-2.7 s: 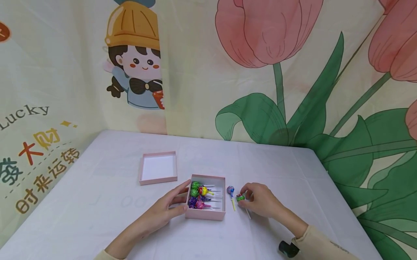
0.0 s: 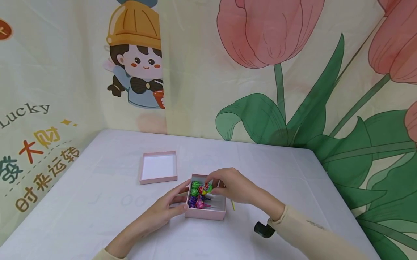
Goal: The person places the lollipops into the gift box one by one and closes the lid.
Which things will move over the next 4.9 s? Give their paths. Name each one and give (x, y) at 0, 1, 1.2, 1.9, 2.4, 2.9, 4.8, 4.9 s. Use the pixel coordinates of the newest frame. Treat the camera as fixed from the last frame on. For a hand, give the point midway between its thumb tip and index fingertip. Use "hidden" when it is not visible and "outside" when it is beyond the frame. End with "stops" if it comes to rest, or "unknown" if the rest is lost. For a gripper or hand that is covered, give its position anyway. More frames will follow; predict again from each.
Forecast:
green lollipop: (209, 188) (203, 195) (204, 196) (204, 198) stops
right hand: (198, 187) (191, 193) (191, 194) (192, 197) (193, 197) (194, 193) (218, 188) (218, 188)

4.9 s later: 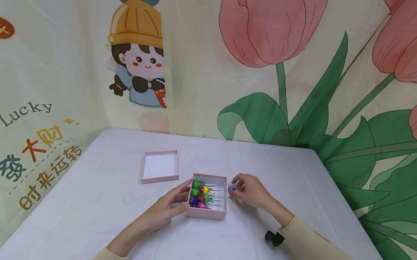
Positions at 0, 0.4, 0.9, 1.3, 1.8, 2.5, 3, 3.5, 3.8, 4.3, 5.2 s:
blue lollipop with yellow stick: (232, 190) (232, 190) (234, 191) (235, 190) (231, 183) (215, 183) (208, 190) (206, 196) (205, 201) (204, 203) (203, 205)
right hand: (220, 187) (219, 189) (220, 190) (222, 189) (219, 184) (204, 184) (197, 190) (195, 197) (194, 201) (194, 203) (194, 206)

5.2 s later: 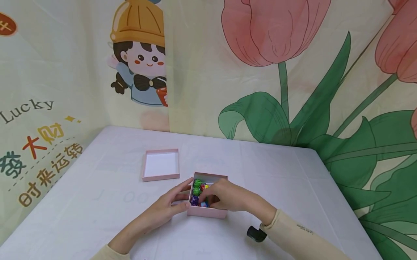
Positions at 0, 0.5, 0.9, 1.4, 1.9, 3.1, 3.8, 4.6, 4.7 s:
pink gift box lid: (161, 165) (161, 165) (161, 165) (161, 165) (161, 165) (161, 165) (165, 163) (201, 148) (208, 150)
left hand: (182, 189) (182, 189) (179, 183) (158, 158) (140, 154) (138, 163) (142, 161) (176, 147) (182, 149)
right hand: (195, 204) (197, 197) (199, 180) (192, 164) (179, 157) (169, 162) (172, 159) (207, 145) (214, 147)

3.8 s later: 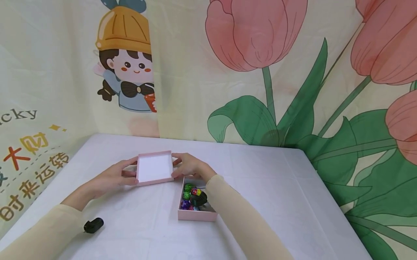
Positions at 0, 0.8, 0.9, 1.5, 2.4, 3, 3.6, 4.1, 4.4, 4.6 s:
pink gift box lid: (155, 168) (190, 151) (197, 153) (209, 159) (213, 161) stops
left hand: (131, 167) (165, 152) (171, 153) (182, 157) (185, 153) (185, 154) (186, 155) stops
right hand: (161, 164) (196, 149) (203, 151) (215, 157) (219, 152) (220, 155) (220, 158) stops

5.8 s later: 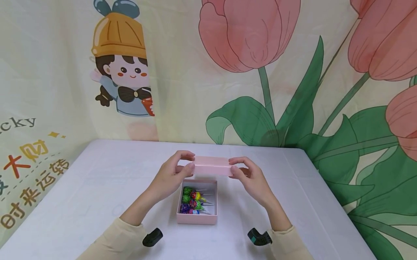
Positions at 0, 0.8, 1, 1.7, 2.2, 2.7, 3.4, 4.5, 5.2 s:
pink gift box lid: (212, 165) (211, 161) (212, 163) (209, 173) (203, 181) (200, 186) (199, 191) (198, 196) (197, 197)
left hand: (185, 160) (185, 162) (184, 163) (181, 172) (175, 179) (173, 183) (172, 190) (171, 194) (171, 194)
right hand: (219, 164) (219, 164) (220, 164) (216, 176) (211, 183) (208, 188) (207, 193) (205, 198) (205, 199)

